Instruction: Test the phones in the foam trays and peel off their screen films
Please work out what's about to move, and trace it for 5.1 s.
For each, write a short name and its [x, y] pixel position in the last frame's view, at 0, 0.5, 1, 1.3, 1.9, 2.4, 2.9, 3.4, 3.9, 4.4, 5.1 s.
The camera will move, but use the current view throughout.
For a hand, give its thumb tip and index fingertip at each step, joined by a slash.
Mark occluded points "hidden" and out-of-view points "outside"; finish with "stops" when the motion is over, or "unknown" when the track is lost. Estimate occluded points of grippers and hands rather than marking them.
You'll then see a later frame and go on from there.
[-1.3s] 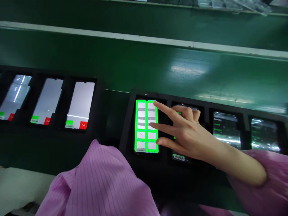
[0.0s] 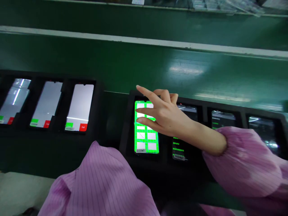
black foam tray holding four phones: [202, 131] [202, 131] [203, 137] [200, 136] [216, 140] stops

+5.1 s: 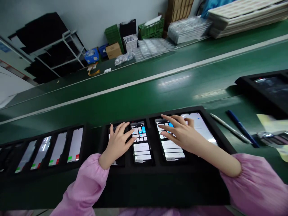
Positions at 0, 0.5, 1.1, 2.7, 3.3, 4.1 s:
black foam tray holding four phones: [156, 141] [156, 141] [156, 141] [150, 115] [146, 90] [146, 90]
left hand: [134, 136]/[134, 130] [135, 136]/[135, 130] [109, 162]/[110, 154] [103, 133]/[97, 128] [112, 129]/[114, 128] [159, 127]/[156, 127]
right hand: [162, 131]/[159, 127] [161, 131]/[159, 127] [185, 149]/[177, 142] unknown

